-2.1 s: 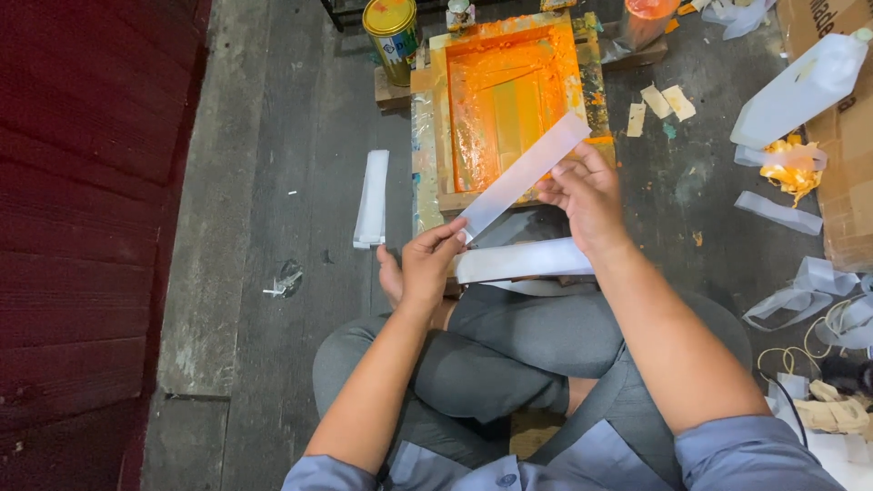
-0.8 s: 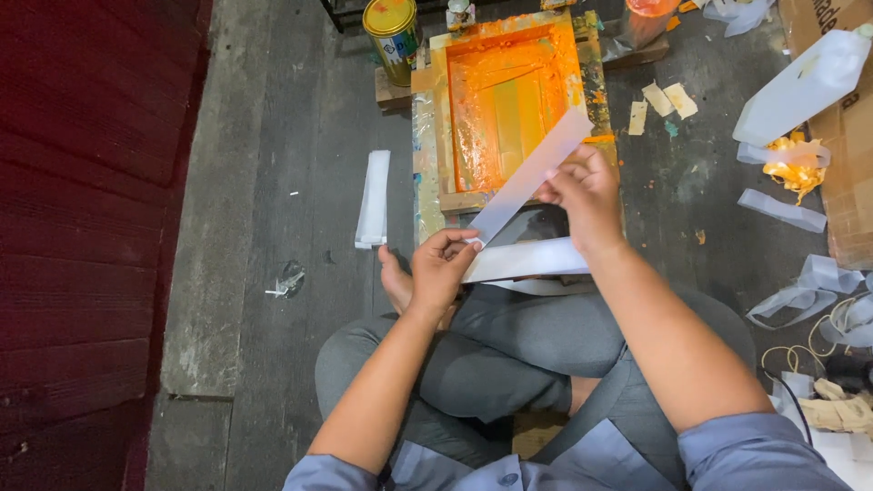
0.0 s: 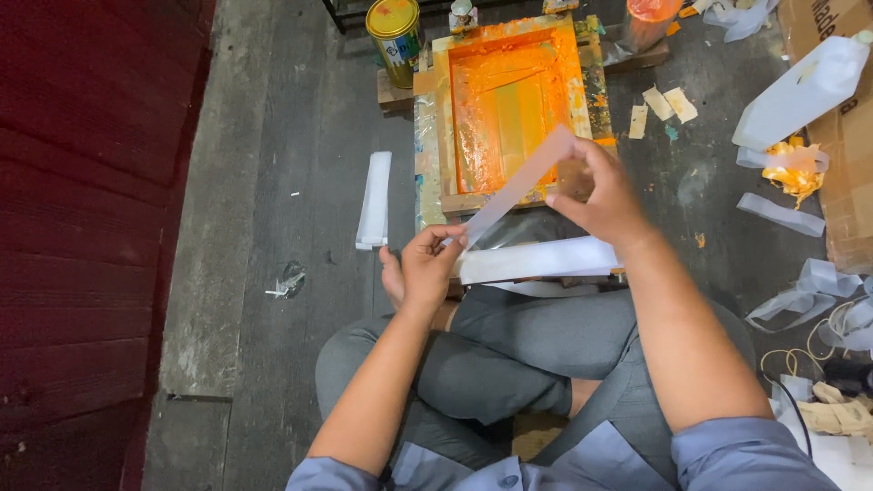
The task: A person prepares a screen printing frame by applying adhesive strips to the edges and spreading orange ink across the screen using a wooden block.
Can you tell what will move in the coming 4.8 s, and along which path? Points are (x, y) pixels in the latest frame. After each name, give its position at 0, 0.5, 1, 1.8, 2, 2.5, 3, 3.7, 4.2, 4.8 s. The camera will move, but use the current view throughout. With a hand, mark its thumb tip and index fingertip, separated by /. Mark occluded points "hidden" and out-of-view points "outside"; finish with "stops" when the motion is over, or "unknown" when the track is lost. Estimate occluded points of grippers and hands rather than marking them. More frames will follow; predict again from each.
translucent plastic strip: (518, 185) (477, 197) (388, 170) (449, 190) (473, 181) (524, 159) (529, 158) (509, 156) (510, 154) (508, 162)
wooden screen printing frame with orange ink: (510, 115) (510, 114) (510, 101) (502, 59) (502, 61) (503, 62) (504, 60) (505, 60) (507, 58) (506, 66)
wooden block squeegee: (604, 147) (578, 167) (589, 140) (589, 44) (600, 44) (609, 47) (610, 40) (615, 42) (616, 38) (608, 52)
left hand: (469, 241)/(464, 229) (458, 240)/(449, 224) (380, 228)/(363, 215) (432, 231)/(428, 217) (468, 232)/(463, 210) (514, 215)/(501, 194) (525, 224)/(519, 200) (516, 224)/(508, 203) (515, 227)/(507, 207) (490, 231)/(490, 211)
right hand: (545, 201)/(565, 151) (556, 202)/(557, 173) (563, 176)/(566, 150) (566, 95)/(574, 84) (567, 97)/(570, 87) (572, 94)/(567, 90) (582, 98)/(569, 89) (582, 95)/(571, 89) (586, 90)/(571, 84) (588, 95)/(570, 101)

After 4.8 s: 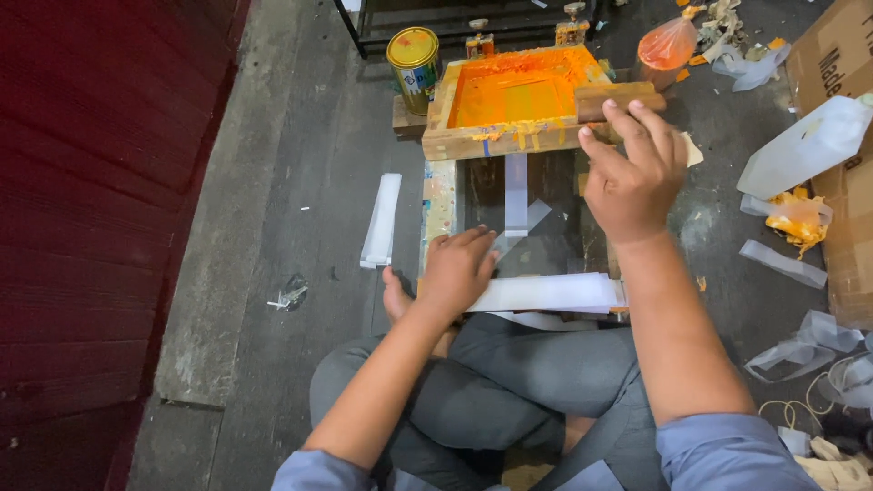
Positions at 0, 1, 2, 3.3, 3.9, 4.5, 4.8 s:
wooden screen printing frame with orange ink: (518, 98) (521, 146) (513, 149) stops
wooden block squeegee: (617, 100) (578, 212) (510, 133) (511, 153) (519, 210) (510, 152) (512, 162)
left hand: (493, 256)/(494, 236) (456, 238)/(442, 221) (444, 229)/(440, 224) stops
right hand: (597, 132)/(579, 136) (574, 242)/(562, 192) (509, 139)/(499, 135) (509, 156)/(507, 152) (518, 217)/(512, 215) (512, 165)/(506, 159) (516, 174)/(509, 172)

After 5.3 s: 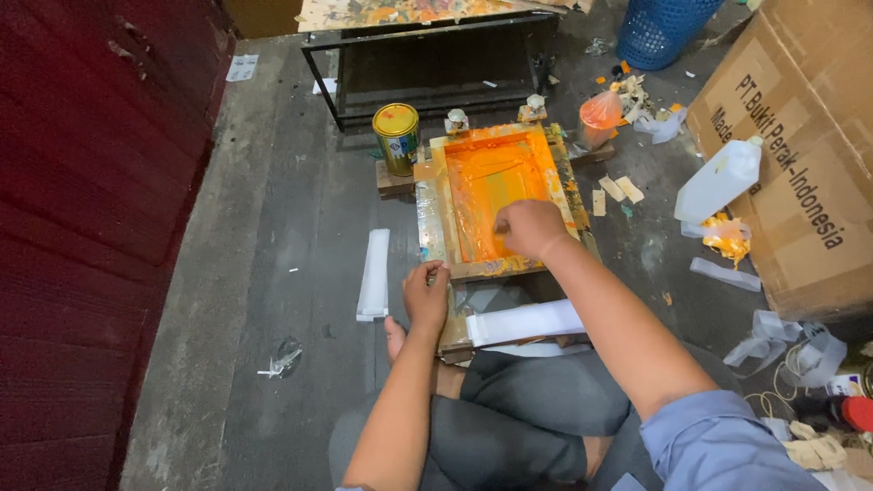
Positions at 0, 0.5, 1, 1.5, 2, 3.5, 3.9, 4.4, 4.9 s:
wooden block squeegee: (507, 226) (494, 205) (503, 241) (491, 204) (501, 247) (492, 207) (497, 239) (489, 194) (501, 247)
right hand: (512, 232)/(505, 235) (501, 217)/(491, 214) (511, 245)/(511, 252) (498, 215)/(488, 211) (510, 251)/(501, 254) (498, 216)/(488, 209) (503, 246)/(497, 245) (496, 204)/(483, 199) (512, 248)/(502, 254)

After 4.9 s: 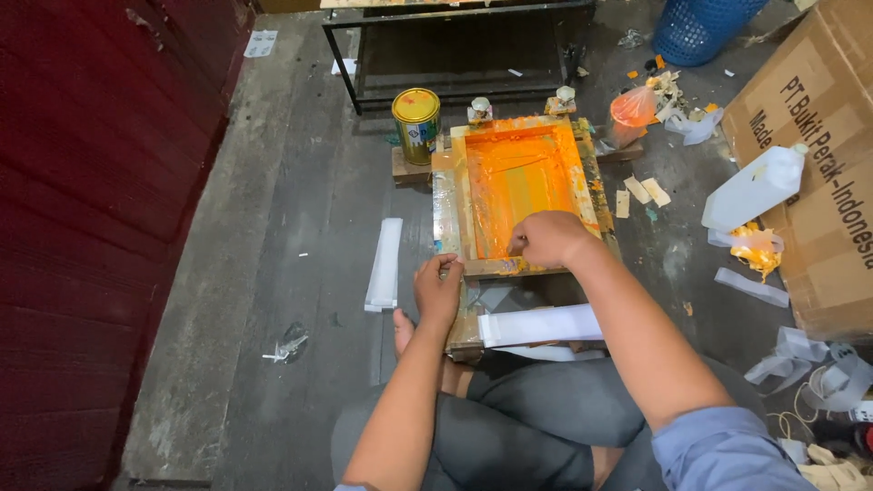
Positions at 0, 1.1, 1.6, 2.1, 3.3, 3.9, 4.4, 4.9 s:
wooden screen printing frame with orange ink: (522, 195) (522, 195) (522, 195) (522, 195) (527, 191) (533, 183) stops
wooden block squeegee: (522, 245) (543, 246) (598, 226) (599, 243) (603, 233) (613, 217) (619, 205) (618, 210)
left hand: (460, 263)/(458, 260) (461, 262)/(459, 259) (473, 264)/(462, 258) (479, 281)/(465, 262) (480, 281)/(465, 265) (477, 281)/(462, 267) stops
right hand: (534, 247)/(523, 253) (555, 254)/(532, 244) (613, 237)/(592, 220) (603, 262)/(589, 236) (586, 268)/(586, 245) (592, 256)/(594, 232) (594, 244)/(602, 213) (596, 249)/(601, 222)

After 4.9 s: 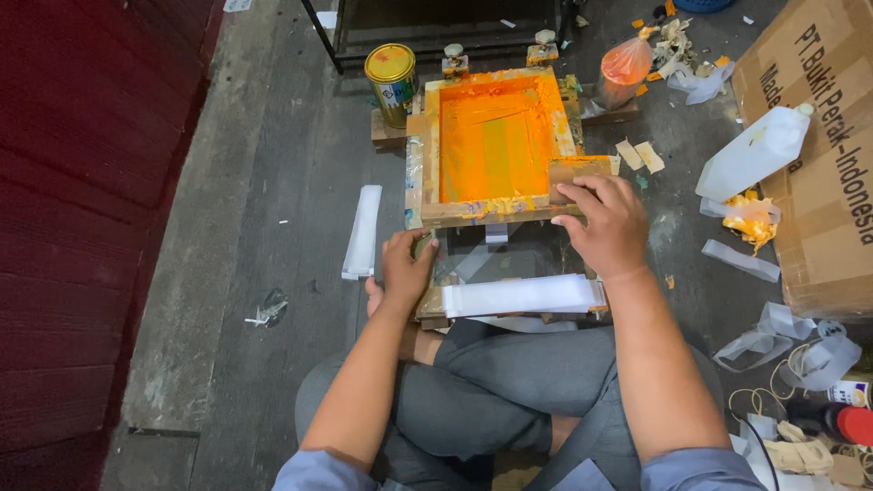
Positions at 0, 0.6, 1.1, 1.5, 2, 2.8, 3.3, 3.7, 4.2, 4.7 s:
translucent plastic strip: (496, 233) (496, 233) (496, 233) (496, 233) (496, 233) (507, 189) (490, 239) (489, 225) (478, 196) (492, 189)
wooden screen printing frame with orange ink: (496, 145) (495, 143) (495, 133) (493, 114) (501, 105) (505, 107) (502, 125) (503, 147) stops
wooden block squeegee: (580, 175) (584, 181) (586, 165) (595, 120) (605, 99) (630, 103) (609, 139) (573, 200) (559, 197) (606, 186)
left hand: (436, 244)/(429, 234) (435, 241)/(429, 228) (440, 242)/(434, 229) (439, 243)/(434, 232) (489, 259)/(484, 236) (482, 246)/(493, 232) (417, 254)/(419, 245) (418, 245)/(416, 238) (424, 238)/(420, 231) (436, 247)/(431, 238)
right hand: (557, 217)/(560, 188) (557, 211)/(569, 186) (552, 194)/(580, 168) (553, 156)/(590, 117) (561, 148)/(602, 100) (563, 150)/(600, 108) (562, 185)/(577, 148) (555, 233)/(552, 198) (535, 233)/(539, 201) (462, 254)/(464, 242)

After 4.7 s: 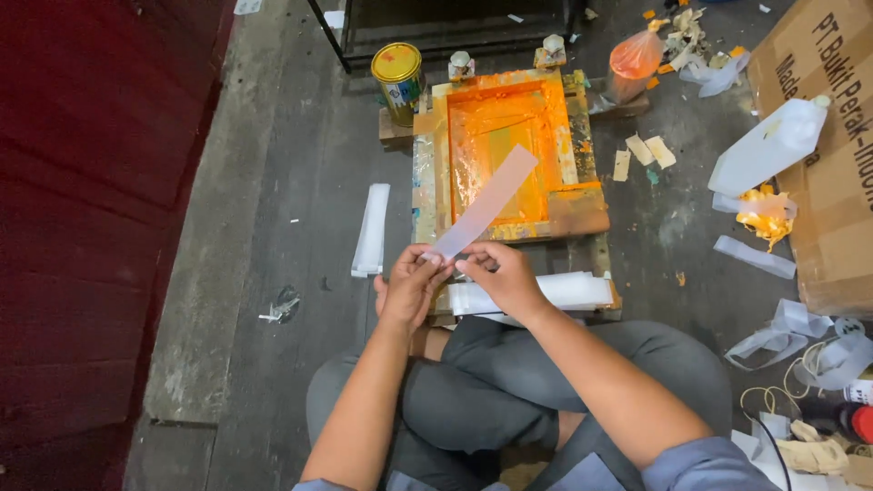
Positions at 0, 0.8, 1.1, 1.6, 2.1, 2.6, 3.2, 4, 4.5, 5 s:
translucent plastic strip: (486, 205) (495, 217) (504, 217) (501, 226) (500, 223) (504, 221) (507, 222) stops
left hand: (437, 258)/(432, 249) (452, 272)/(445, 262) (452, 273)/(446, 262) (440, 266)/(436, 255) (432, 260)/(428, 251) (426, 255)/(422, 249) (438, 258)/(433, 252) (444, 260)/(435, 251) stops
right hand: (462, 265)/(464, 253) (481, 239)/(482, 238) (502, 220)/(504, 222) (540, 203)/(545, 204) (547, 199)/(549, 194) (550, 199)/(549, 195) (546, 204)/(553, 192) (544, 203)/(555, 188) (494, 230)/(504, 220) (467, 255)/(475, 245)

